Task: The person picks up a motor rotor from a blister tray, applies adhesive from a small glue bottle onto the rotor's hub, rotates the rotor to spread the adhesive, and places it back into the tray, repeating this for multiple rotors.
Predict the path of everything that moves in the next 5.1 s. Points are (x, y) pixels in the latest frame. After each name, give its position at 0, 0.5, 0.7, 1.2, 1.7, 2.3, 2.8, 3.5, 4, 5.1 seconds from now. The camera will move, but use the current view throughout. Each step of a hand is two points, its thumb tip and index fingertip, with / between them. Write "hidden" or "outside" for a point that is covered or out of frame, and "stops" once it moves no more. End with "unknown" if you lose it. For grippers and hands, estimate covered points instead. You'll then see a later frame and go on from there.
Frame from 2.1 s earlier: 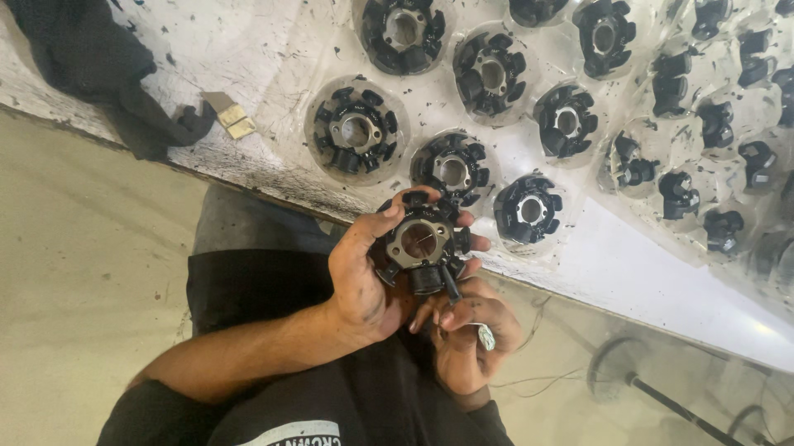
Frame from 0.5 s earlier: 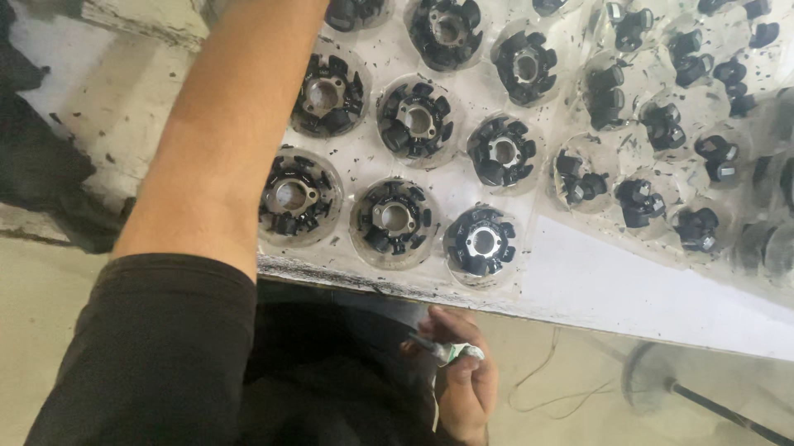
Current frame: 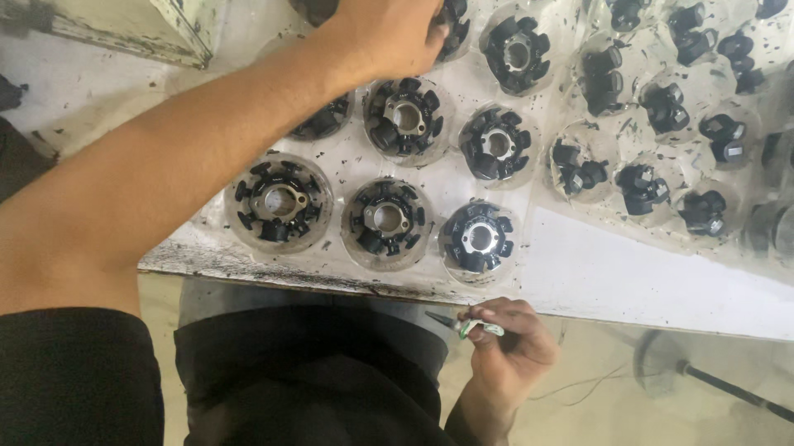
small glue tube with dark nozzle: (469, 326) (489, 294) (482, 288) (455, 306) (420, 325) (408, 377) (413, 374) (408, 389) (416, 382) (419, 379)
black motor rotor with metal hub: (447, 25) (444, 28) (415, 85) (274, 274) (223, 316) (228, 384) (249, 368) (257, 354) (253, 348) (307, 325)
left hand: (449, 30)/(428, 23) (474, 37)/outside (436, 86)/(410, 83) (289, 295)/(268, 190) (234, 280)/(290, 195) (295, 386)/(330, 316) (304, 385)/(349, 321) (309, 372)/(356, 311) (302, 335)/(340, 269) (320, 287)/(366, 247)
right hand: (472, 324)/(485, 318) (507, 293)/(519, 279) (502, 287)/(512, 270) (475, 309)/(481, 295) (418, 322)/(421, 305) (396, 378)/(390, 382) (399, 373)/(395, 379) (397, 390)/(392, 392) (407, 383)/(403, 387) (407, 373)/(405, 372)

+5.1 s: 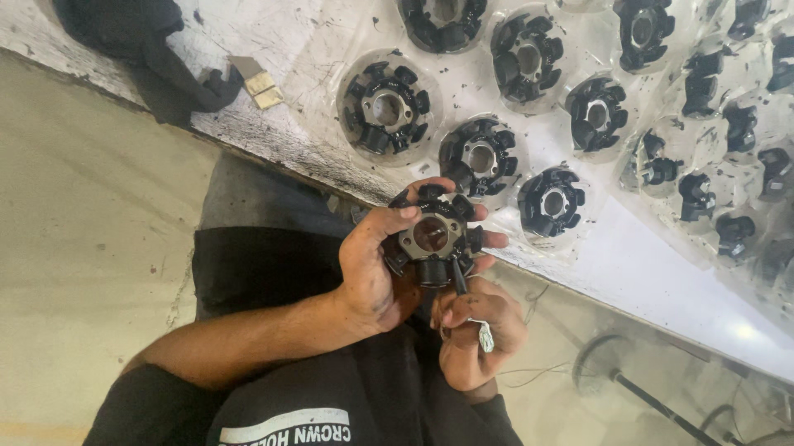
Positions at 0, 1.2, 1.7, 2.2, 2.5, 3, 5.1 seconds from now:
small glue tube with dark nozzle: (474, 320) (494, 303) (530, 291) (543, 276) (509, 260) (505, 264) (565, 286)
black motor rotor with metal hub: (432, 234) (530, 2) outside outside stops
left hand: (408, 209)/(452, 184) outside (588, 21)/(592, 6) (525, 294)/(537, 263) (501, 264)/(497, 251) (503, 276)/(491, 261) unknown
right hand: (467, 311)/(456, 312) (490, 303)/(481, 294) (551, 315)/(543, 257) (558, 305)/(550, 229) (505, 276)/(508, 250) (503, 262)/(503, 256) (561, 293)/(573, 293)

